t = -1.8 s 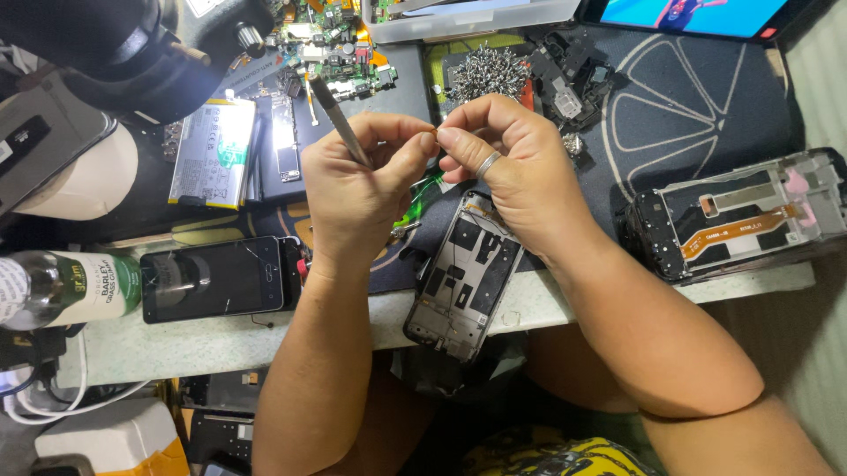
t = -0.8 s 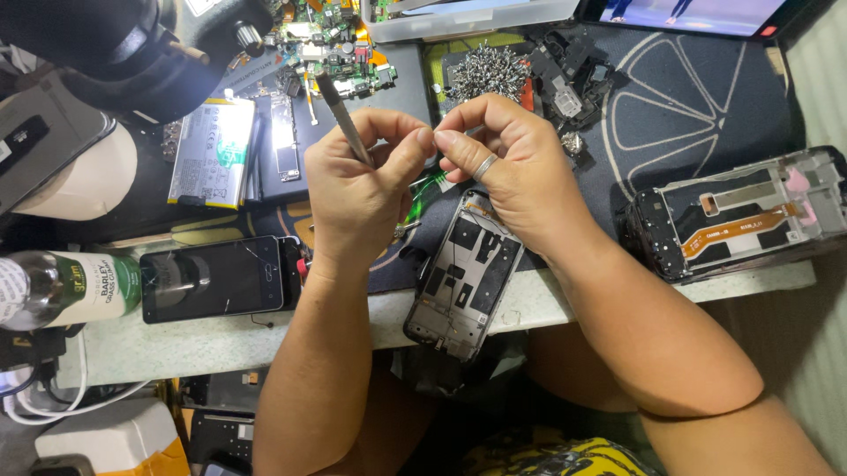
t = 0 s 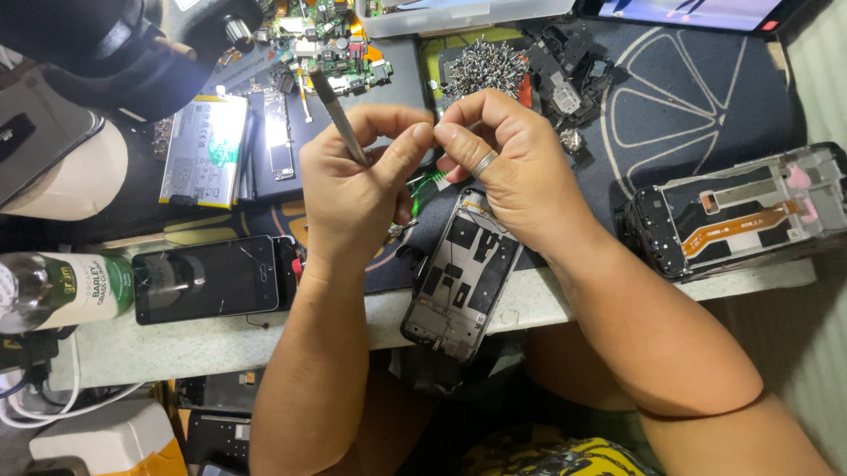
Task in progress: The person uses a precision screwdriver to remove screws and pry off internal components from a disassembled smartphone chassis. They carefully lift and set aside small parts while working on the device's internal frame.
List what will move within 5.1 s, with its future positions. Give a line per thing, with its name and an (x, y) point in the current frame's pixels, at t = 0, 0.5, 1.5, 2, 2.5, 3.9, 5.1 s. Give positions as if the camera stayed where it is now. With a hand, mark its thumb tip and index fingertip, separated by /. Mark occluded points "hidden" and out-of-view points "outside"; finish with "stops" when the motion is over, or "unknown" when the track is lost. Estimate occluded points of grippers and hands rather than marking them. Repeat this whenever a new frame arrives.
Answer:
slim metal precision tool: (340, 120) (324, 115) (324, 113) (322, 112) (327, 108) (337, 105) (340, 114)
tiny flex cable part: (435, 124) (423, 128) (420, 120) (422, 123) (433, 125) (424, 106) (428, 115)
left hand: (422, 128)/(422, 127) (406, 123)/(408, 129) (393, 118)/(413, 117) (398, 120)/(408, 117) (410, 122)/(412, 124) (418, 116)/(419, 128) (426, 126)/(424, 127)
right hand: (444, 131)/(441, 130) (453, 113)/(436, 127) (449, 115)/(448, 122) (445, 122)/(453, 125) (448, 125)/(452, 126) (440, 128)/(453, 117) (443, 133)/(442, 130)

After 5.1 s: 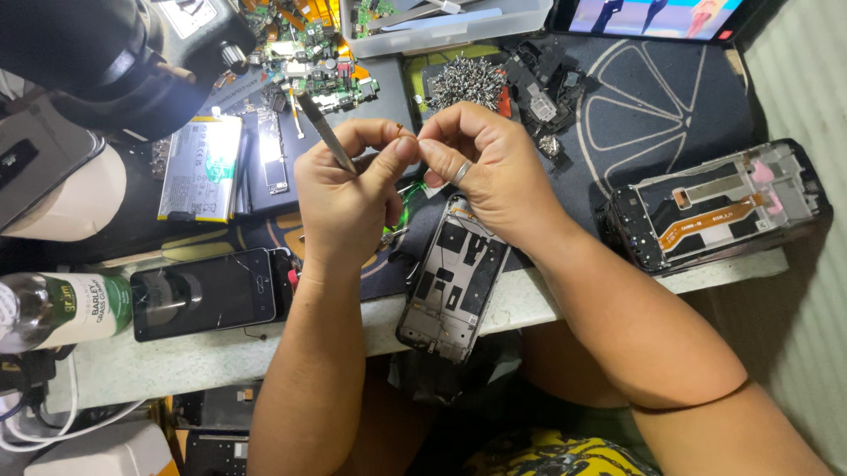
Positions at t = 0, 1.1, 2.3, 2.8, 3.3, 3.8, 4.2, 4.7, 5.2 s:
left hand: (407, 141)/(405, 142) (402, 143)/(401, 146) (389, 136)/(395, 139) (390, 136)/(395, 141) (395, 137)/(401, 142) stops

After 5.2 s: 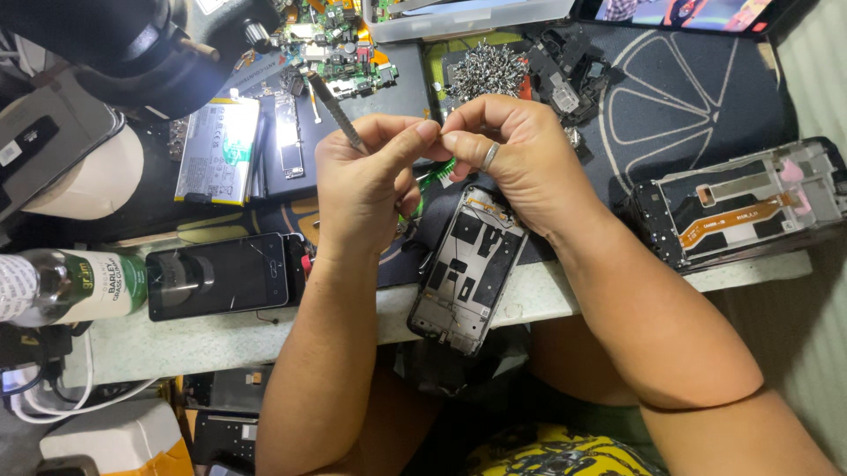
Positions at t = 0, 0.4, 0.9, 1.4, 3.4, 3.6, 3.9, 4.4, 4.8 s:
slim metal precision tool: (339, 115) (339, 116) (340, 117) (346, 121) (442, 296) (438, 299) (432, 303) (349, 259) (332, 249)
left hand: (420, 126)/(422, 131) (422, 124)/(425, 133) (420, 125)/(420, 130) (417, 128)/(429, 119) (477, 213)/(452, 205) (459, 209)/(440, 203) (446, 202)/(434, 200) (373, 203)/(354, 199) (353, 190)/(362, 188)

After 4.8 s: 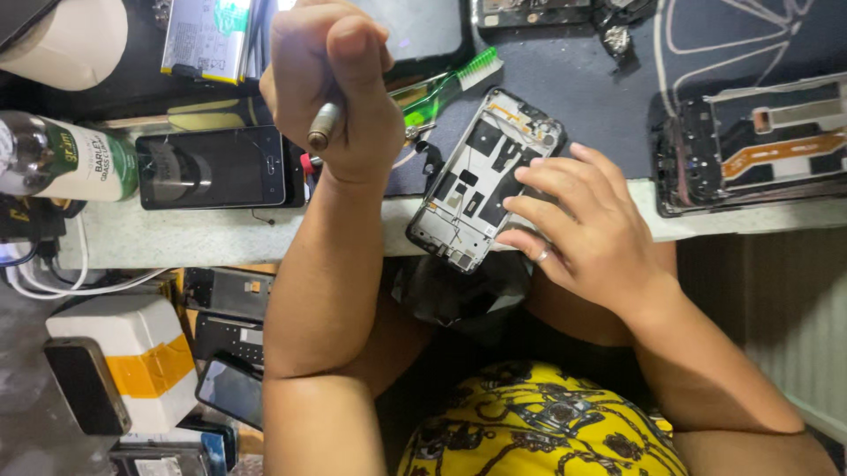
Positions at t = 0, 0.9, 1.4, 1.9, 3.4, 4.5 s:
slim metal precision tool: (326, 122) (346, 116) (350, 122) hidden (383, 312) (347, 269)
open smartphone chassis with silver and black interior: (484, 181) (496, 171) (504, 172) (491, 175) (447, 217) (469, 203)
left hand: (353, 35)/(365, 40) (387, 20)/(384, 38) (395, 16)/(391, 34) (403, 247)/(366, 229) (425, 273)/(378, 225) (402, 234)/(390, 222)
right hand: (505, 241)/(512, 203) (512, 233)/(519, 197) (515, 232)/(524, 205) (529, 226)/(519, 211) (449, 173)/(467, 159) (487, 211)/(476, 181)

